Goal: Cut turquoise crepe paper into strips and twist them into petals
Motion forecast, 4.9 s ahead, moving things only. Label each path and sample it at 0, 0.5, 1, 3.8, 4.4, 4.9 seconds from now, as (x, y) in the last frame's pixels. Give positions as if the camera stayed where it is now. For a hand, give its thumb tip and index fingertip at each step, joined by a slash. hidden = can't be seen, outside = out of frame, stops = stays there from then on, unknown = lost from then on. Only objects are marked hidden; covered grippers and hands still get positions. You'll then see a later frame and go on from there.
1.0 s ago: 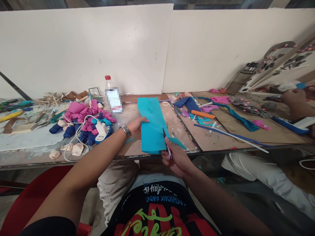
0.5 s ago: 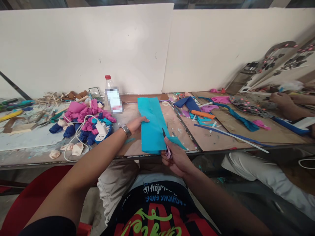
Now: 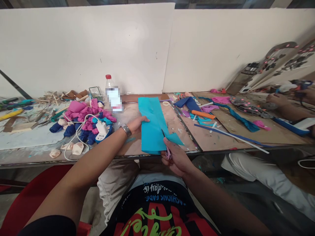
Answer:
turquoise crepe paper sheet: (153, 124) (153, 125) (153, 126) hidden (155, 132) (155, 133)
right hand: (163, 137)/(168, 147) (165, 136)/(168, 146) (164, 135)/(166, 143) (163, 135)/(163, 143) stops

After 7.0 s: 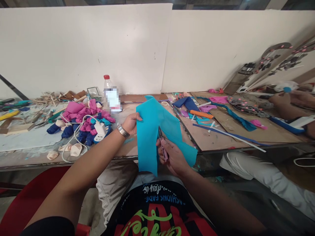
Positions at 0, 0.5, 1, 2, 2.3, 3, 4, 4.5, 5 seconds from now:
pink-handled scissors: (162, 144) (161, 142) (161, 139) (159, 139) (160, 138) (159, 136) (158, 133) (159, 131) (160, 132)
right hand: (162, 138)/(157, 145) (161, 137)/(157, 144) (161, 132)/(156, 140) (158, 131)/(157, 140) (158, 131)/(156, 140) (157, 130)/(156, 139) (155, 137)/(153, 133) (156, 131)/(153, 126) (157, 136)/(155, 131)

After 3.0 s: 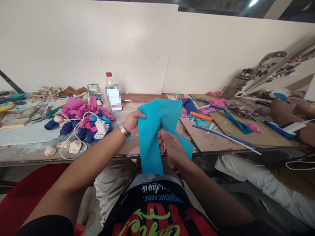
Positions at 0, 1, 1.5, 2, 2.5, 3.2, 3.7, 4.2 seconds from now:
left hand: (145, 115)/(158, 112) (137, 102)/(148, 104) (142, 113)/(156, 108) (141, 113)/(155, 108) (146, 118)/(160, 111) (147, 121)/(159, 112) (147, 112)/(158, 112) (146, 113)/(158, 111)
right hand: (162, 129)/(159, 138) (158, 137)/(156, 133) (159, 131)/(156, 126) (161, 135)/(157, 130) (164, 129)/(159, 125) (165, 128)/(161, 129) stops

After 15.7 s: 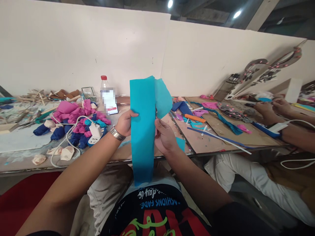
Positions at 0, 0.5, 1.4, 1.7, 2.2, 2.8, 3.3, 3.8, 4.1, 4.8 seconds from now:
pink-handled scissors: (157, 119) (157, 119) (153, 120) (151, 122) (151, 123) (153, 121) (155, 119) (156, 115) (157, 113) (158, 108)
left hand: (140, 113)/(150, 106) (139, 111)/(149, 104) (147, 82)/(148, 66) (147, 90)/(160, 72) (144, 93)/(162, 83) (150, 96)/(168, 83) (149, 97)/(171, 84) (151, 98)/(174, 87) (149, 100)/(175, 88) (152, 100)/(177, 92)
right hand: (156, 119)/(151, 117) (156, 118)/(152, 117) (152, 119)/(148, 116) (152, 122)/(147, 118) (150, 124)/(144, 119) (153, 122)/(147, 121) (155, 119)/(148, 117) (157, 118)/(149, 114) (159, 117)/(150, 113) (160, 111)/(150, 107)

